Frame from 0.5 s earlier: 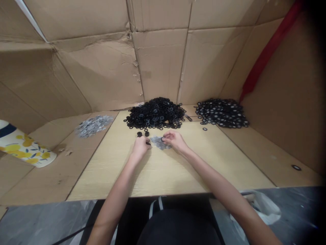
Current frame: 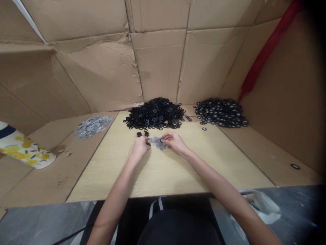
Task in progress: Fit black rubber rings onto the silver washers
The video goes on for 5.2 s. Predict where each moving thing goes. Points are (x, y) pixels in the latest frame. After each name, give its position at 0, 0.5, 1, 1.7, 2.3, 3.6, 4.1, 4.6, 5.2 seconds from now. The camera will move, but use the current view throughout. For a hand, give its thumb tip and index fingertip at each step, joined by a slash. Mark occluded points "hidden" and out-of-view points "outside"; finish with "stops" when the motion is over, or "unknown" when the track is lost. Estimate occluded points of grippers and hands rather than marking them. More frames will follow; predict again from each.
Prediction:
silver washer: (150, 139) (160, 138) (162, 138) (162, 138) (164, 138) (163, 137) (163, 138) stops
left hand: (151, 147)/(151, 142) (162, 142)/(159, 135) (165, 141)/(160, 135) (165, 141)/(162, 135) (164, 139)/(162, 132) (166, 139)/(162, 133) (166, 141)/(164, 136) (169, 142)/(165, 135) (166, 140)/(162, 133)
right hand: (161, 141)/(162, 138) (160, 140)/(163, 136) (161, 138)/(164, 134) (162, 138)/(167, 134) (163, 140)/(166, 134) (163, 135)/(167, 132) (163, 137)/(167, 133) (163, 136)/(169, 134) (165, 140)/(170, 134)

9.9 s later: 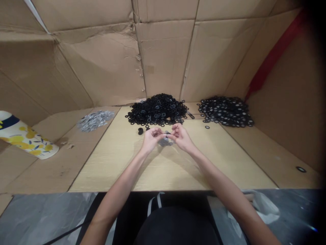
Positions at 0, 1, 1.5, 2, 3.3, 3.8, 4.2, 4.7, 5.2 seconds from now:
black rubber ring: (168, 135) (170, 133) (167, 132) (168, 132) (168, 134) (168, 135) (169, 135) (200, 124) (200, 124)
silver washer: (168, 135) (170, 133) (167, 133) (168, 132) hidden hidden (169, 135) (200, 124) (200, 124)
left hand: (167, 135)/(162, 133) (171, 136)/(168, 133) (167, 133)/(163, 130) (167, 133)/(162, 131) (166, 132)/(167, 132) (167, 134)/(167, 134) (165, 133)/(166, 132) (155, 140)/(153, 135) (153, 138)/(154, 135)
right hand: (166, 135)/(172, 130) (169, 132)/(177, 130) (167, 132)/(175, 129) (168, 132)/(173, 129) (168, 135)/(168, 132) (169, 137)/(167, 134) (170, 135)/(168, 133) (195, 125)/(197, 118) (172, 140)/(173, 136)

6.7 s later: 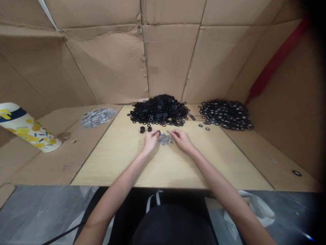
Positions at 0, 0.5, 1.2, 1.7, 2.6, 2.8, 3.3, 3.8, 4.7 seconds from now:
black rubber ring: (158, 134) (165, 135) (166, 136) (168, 134) (168, 136) (169, 137) (168, 132) (168, 135) (167, 136)
left hand: (160, 133)/(162, 130) (165, 135)/(166, 132) (168, 138)/(169, 134) (170, 139)/(168, 132) (168, 138)/(164, 128) (169, 138)/(165, 128) (167, 133)/(163, 128) (172, 140)/(169, 132) (169, 138)/(164, 128)
right hand: (170, 133)/(169, 135) (167, 135)/(166, 134) (167, 135)/(166, 135) (167, 135)/(171, 130) (168, 138)/(172, 131) (168, 138)/(170, 133) (168, 131)/(173, 128) (167, 133)/(173, 130) (168, 135)/(175, 131)

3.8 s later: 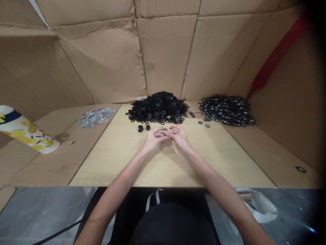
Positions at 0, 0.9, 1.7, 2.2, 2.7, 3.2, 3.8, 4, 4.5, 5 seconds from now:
black rubber ring: (165, 133) (165, 135) (162, 138) (167, 130) (165, 119) (164, 122) (164, 124) stops
silver washer: (165, 133) (165, 135) (162, 138) (167, 130) (165, 119) (164, 122) (164, 124) stops
left hand: (170, 138)/(166, 130) (166, 136)/(162, 126) (168, 130)/(164, 122) (167, 133)/(165, 128) (166, 124)/(164, 118) (165, 125)/(163, 120) (164, 123)/(161, 120) (165, 126)/(164, 121) (166, 129)/(164, 122) (166, 128)/(161, 122)
right hand: (164, 132)/(171, 129) (165, 134)/(173, 129) (162, 139)/(166, 133) (166, 129)/(173, 124) (163, 120)/(170, 117) (164, 120)/(173, 117) (162, 125)/(170, 120) (165, 127)/(170, 121) (165, 125)/(173, 121) (165, 124)/(175, 121)

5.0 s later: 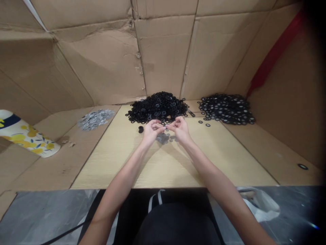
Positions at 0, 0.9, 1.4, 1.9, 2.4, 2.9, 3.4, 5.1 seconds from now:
left hand: (166, 128)/(161, 123) (166, 127)/(163, 123) (166, 127)/(162, 121) (166, 126)/(162, 124) (166, 127)/(162, 125) (164, 126)/(160, 124) (162, 125)/(163, 126) (152, 137)/(156, 135)
right hand: (165, 125)/(175, 121) (166, 125)/(173, 120) (168, 125)/(172, 122) (168, 125)/(171, 122) (166, 126)/(171, 121) (167, 125)/(171, 120) (164, 128)/(168, 122) (174, 138)/(172, 137)

